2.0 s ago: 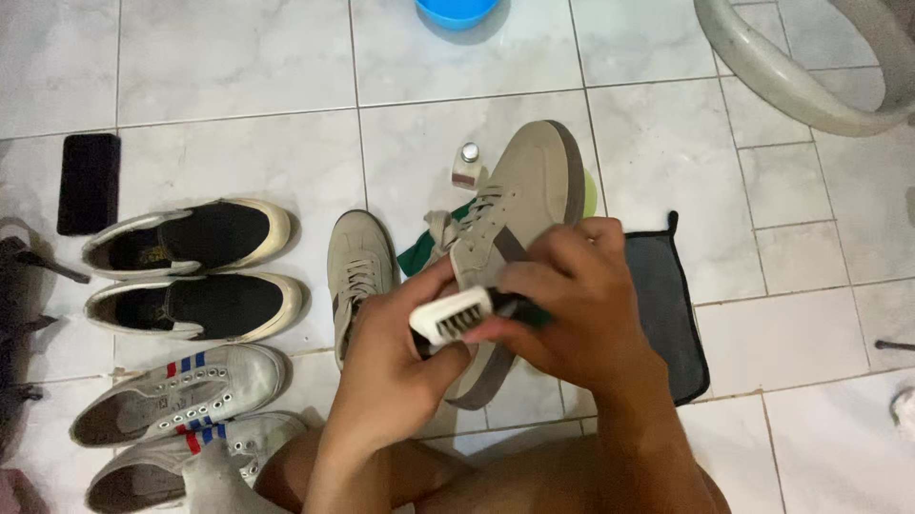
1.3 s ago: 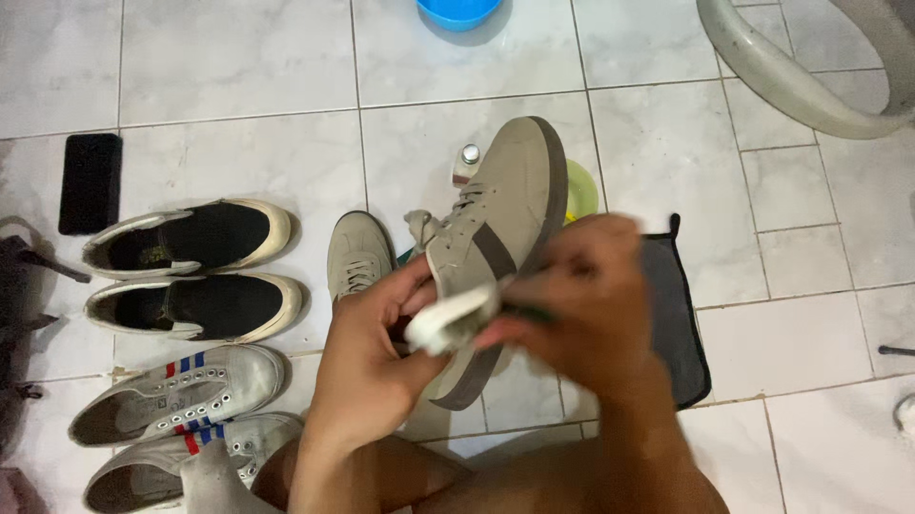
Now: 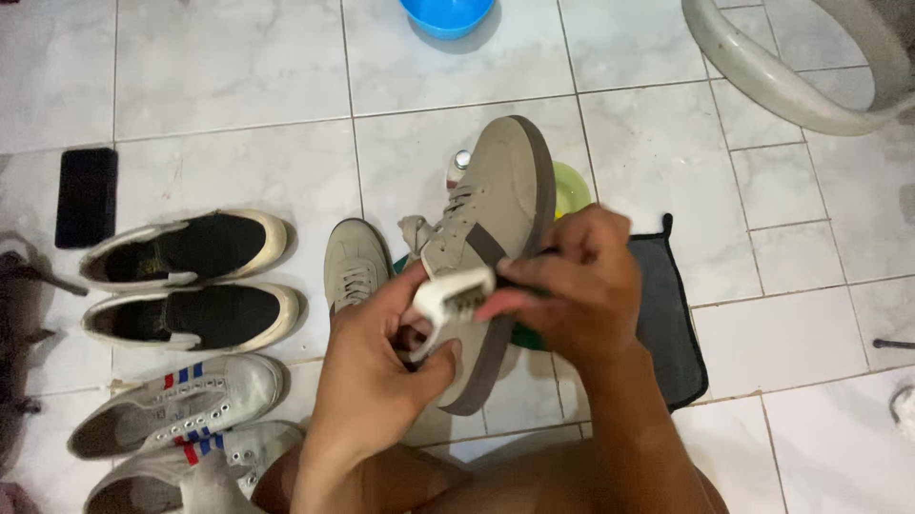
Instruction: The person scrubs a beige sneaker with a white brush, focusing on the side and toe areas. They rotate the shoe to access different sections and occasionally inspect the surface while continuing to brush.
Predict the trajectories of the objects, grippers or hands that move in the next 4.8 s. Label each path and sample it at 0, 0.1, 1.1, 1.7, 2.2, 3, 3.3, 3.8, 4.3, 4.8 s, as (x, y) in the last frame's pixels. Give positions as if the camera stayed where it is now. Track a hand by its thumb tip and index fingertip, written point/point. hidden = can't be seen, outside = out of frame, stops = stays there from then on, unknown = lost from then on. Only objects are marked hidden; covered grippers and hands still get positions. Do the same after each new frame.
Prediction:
beige sneaker with brown stripe: (486, 250) (482, 250) (485, 240) (495, 235) (483, 236) (495, 237) (498, 236) (494, 237) (489, 238) (513, 253)
white brush with black handle: (472, 291) (497, 278) (461, 272) (461, 292) (472, 273) (483, 256) (472, 272) (475, 267) (482, 270) (663, 186)
left hand: (453, 353)/(465, 294) (448, 356)/(459, 266) (454, 337)/(463, 291) (454, 344)/(467, 321) (455, 342)/(465, 276) (465, 342)/(470, 260) (470, 343)/(470, 281) (465, 339)/(470, 266) (464, 342)/(461, 260) (463, 363)/(456, 265)
right hand: (485, 311)/(511, 268) (499, 311)/(532, 263) (461, 297)/(493, 258) (467, 324)/(491, 275) (479, 301)/(507, 259) (486, 274)/(522, 238) (479, 291)/(515, 252) (475, 294)/(511, 252) (484, 294)/(514, 247) (703, 210)/(620, 228)

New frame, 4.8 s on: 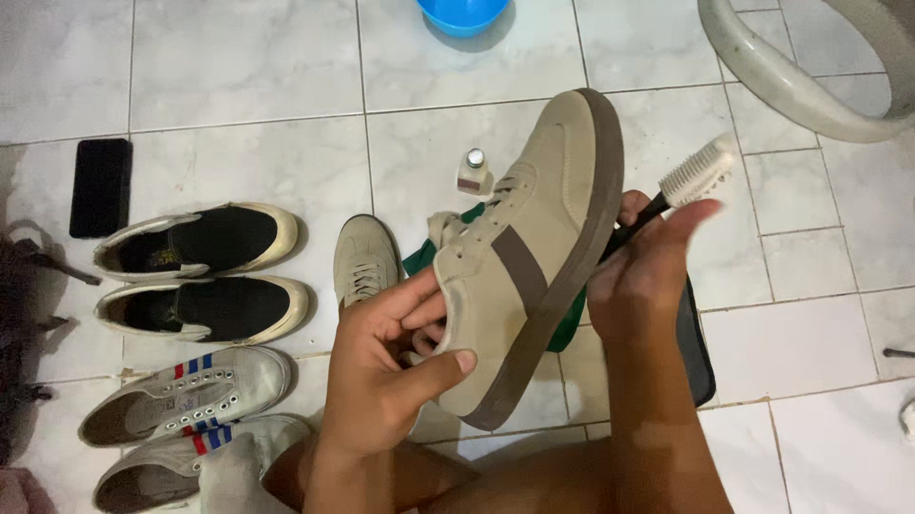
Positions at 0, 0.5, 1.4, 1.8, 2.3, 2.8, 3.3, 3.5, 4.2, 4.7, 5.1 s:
beige sneaker with brown stripe: (526, 254) (538, 241) (569, 228) (569, 225) (559, 232) (556, 231) (562, 226) (568, 227) (574, 225) (567, 238) (543, 248)
white brush with black handle: (678, 190) (679, 188) (726, 205) (727, 206) (722, 214) (707, 209) (709, 200) (716, 201) (720, 196) (705, 197) (672, 216)
left hand: (476, 362)/(470, 265) (459, 304)/(470, 308) (514, 375)/(463, 252) (522, 374)/(462, 253) (494, 307)/(455, 271) (457, 326)/(461, 293) (473, 329)/(470, 295) (473, 337)/(470, 293) (475, 341)/(484, 294) (468, 353)/(481, 266) (369, 303)/(388, 278)
right hand: (719, 216)/(633, 231) (612, 247)/(603, 194) (638, 273)/(636, 176) (639, 275)/(626, 180) (617, 293)/(622, 190) (627, 269)/(620, 187) (642, 258)/(610, 184) (654, 262)/(614, 185) (667, 255)/(621, 185) (666, 228)/(621, 178) (627, 236)/(600, 203)

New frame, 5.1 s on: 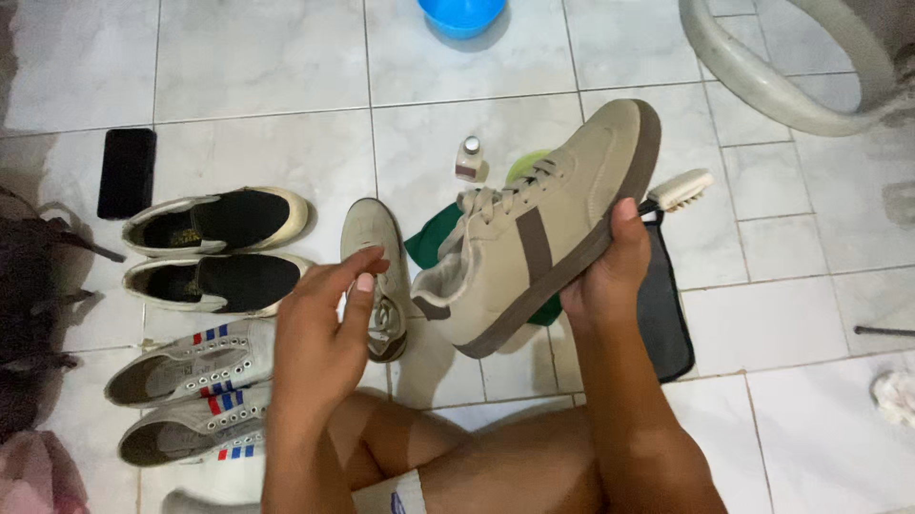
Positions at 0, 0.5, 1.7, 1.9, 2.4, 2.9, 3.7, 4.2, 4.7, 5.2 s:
beige sneaker with brown stripe: (540, 228) (539, 226) (488, 262) (480, 279) (533, 243) (545, 233) (477, 233) (472, 229) (475, 222) (482, 221)
white brush with black handle: (672, 194) (670, 196) (614, 194) (587, 201) (674, 194) (678, 182) (504, 245) (493, 240) (472, 250) (487, 244)
left hand: (365, 284)/(384, 259) (364, 289)/(381, 273) (378, 272)/(377, 251) (400, 311)/(414, 252) (409, 293)/(408, 285) (498, 340)/(498, 277) (472, 311)/(447, 235) (469, 311)/(448, 239) (468, 312)/(459, 239) (470, 320)/(471, 247)
right hand: (626, 214)/(599, 182) (626, 201)/(603, 181) (551, 269)/(538, 209) (546, 273)/(528, 221) (634, 233)/(587, 194) (648, 212)/(593, 183) (549, 275)/(526, 250) (532, 278)/(514, 220) (512, 301)/(494, 243) (535, 285)/(520, 232)

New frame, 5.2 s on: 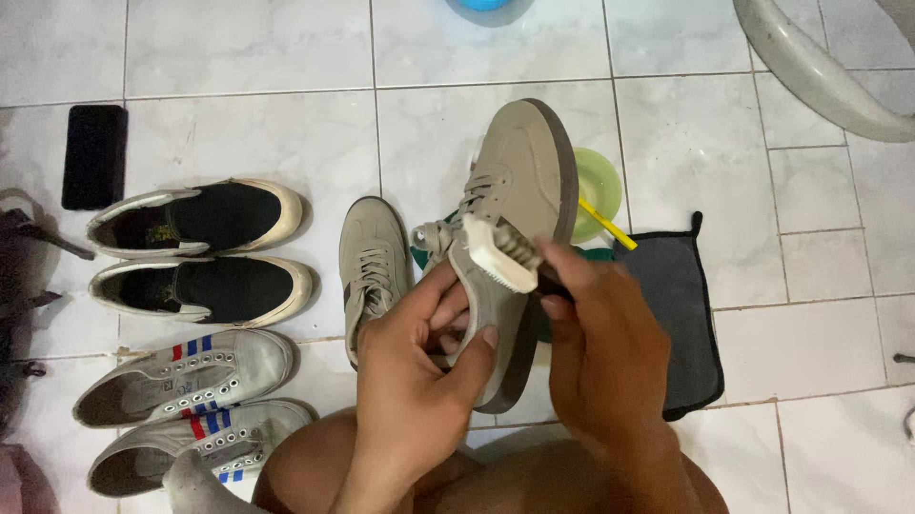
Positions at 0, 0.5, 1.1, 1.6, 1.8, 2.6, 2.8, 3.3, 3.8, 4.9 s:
beige sneaker with brown stripe: (508, 236) (523, 247) (522, 245) (520, 248) (534, 257) (513, 249) (518, 254) (516, 255) (520, 262) (519, 243)
white brush with black handle: (510, 260) (471, 303) (501, 283) (482, 295) (479, 322) (466, 301) (495, 277) (451, 315) (478, 287) (464, 310)
left hand: (491, 341)/(494, 263) (498, 343)/(496, 301) (486, 345)/(498, 294) (485, 351)/(494, 297) (491, 356)/(487, 286) (485, 336)/(477, 297) (483, 343)/(489, 281) (488, 343)/(478, 288) (486, 330)/(480, 289) (489, 336)/(479, 308)
right hand: (560, 305)/(546, 249) (533, 298)/(501, 279) (551, 273)/(530, 259) (537, 285)/(512, 280) (547, 297)/(511, 286) (526, 282)/(493, 277) (539, 269)/(524, 260) (500, 310)/(479, 307) (527, 276)/(500, 268) (520, 296)/(488, 291)

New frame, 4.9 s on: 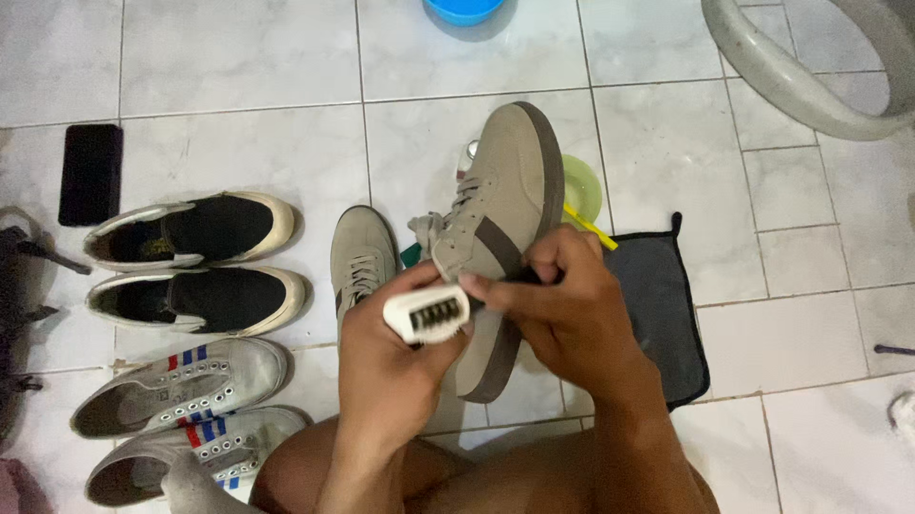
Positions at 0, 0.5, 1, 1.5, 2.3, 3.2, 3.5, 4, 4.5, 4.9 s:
beige sneaker with brown stripe: (496, 243) (500, 282) (501, 255) (492, 261) (491, 293) (491, 270) (495, 263) (495, 289) (496, 264) (497, 274)
white brush with black handle: (446, 307) (506, 245) (448, 302) (478, 284) (500, 262) (470, 282) (456, 294) (486, 273) (465, 305) (661, 201)
left hand: (471, 332)/(460, 304) (474, 331)/(468, 270) (472, 335)/(465, 289) (468, 333)/(475, 292) (467, 338)/(468, 280) (464, 339)/(473, 291) (469, 338)/(468, 295) (469, 342)/(482, 295) (471, 344)/(472, 316) (467, 346)/(456, 286)
right hand: (499, 292)/(468, 288) (552, 246)/(534, 229) (493, 290)/(473, 284) (522, 273)/(499, 261) (536, 259)/(527, 247) (513, 271)/(495, 263) (507, 280)/(479, 271) (546, 271)/(511, 254) (509, 293)/(492, 284) (664, 226)/(633, 194)

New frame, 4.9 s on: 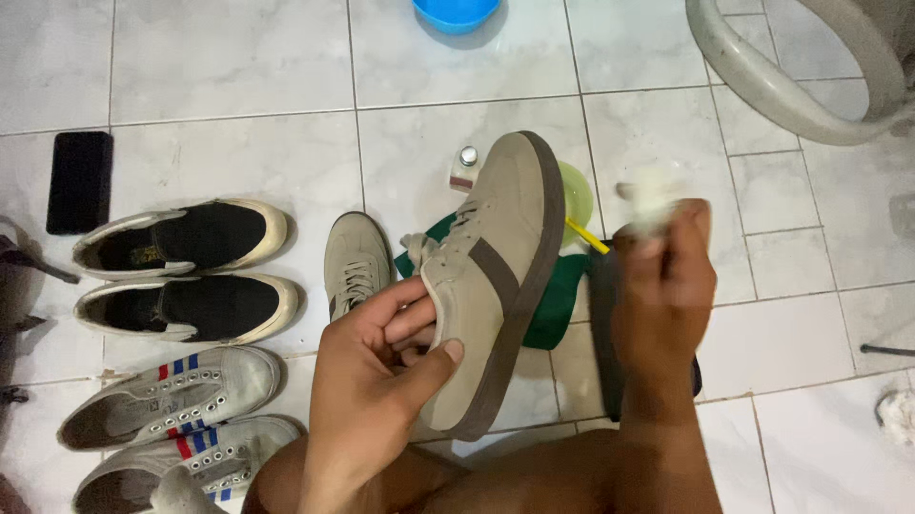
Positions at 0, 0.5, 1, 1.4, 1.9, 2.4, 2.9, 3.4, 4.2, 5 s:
beige sneaker with brown stripe: (492, 278) (524, 270) (550, 262) (540, 254) (552, 242) (530, 253) (533, 256) (540, 253) (535, 254) (524, 262)
white brush with black handle: (650, 207) (623, 181) (666, 183) (659, 197) (702, 199) (668, 206) (671, 206) (681, 202) (661, 197) (627, 215)
left hand: (462, 350)/(451, 290) (481, 339)/(474, 300) (488, 349)/(480, 299) (463, 297)/(455, 329) (477, 317)/(468, 293) (414, 292)/(412, 338) (457, 310)/(448, 322) (492, 373)/(441, 283) (432, 352)/(437, 313) (435, 340)/(442, 289)
right hand: (654, 231)/(624, 201) (607, 247)/(543, 219) (633, 256)/(582, 215) (596, 280)/(589, 217) (590, 313)/(600, 224) (554, 334)/(588, 227) (560, 344)/(585, 240) (574, 334)/(593, 240) (593, 291)/(579, 217) (621, 226)/(569, 198)

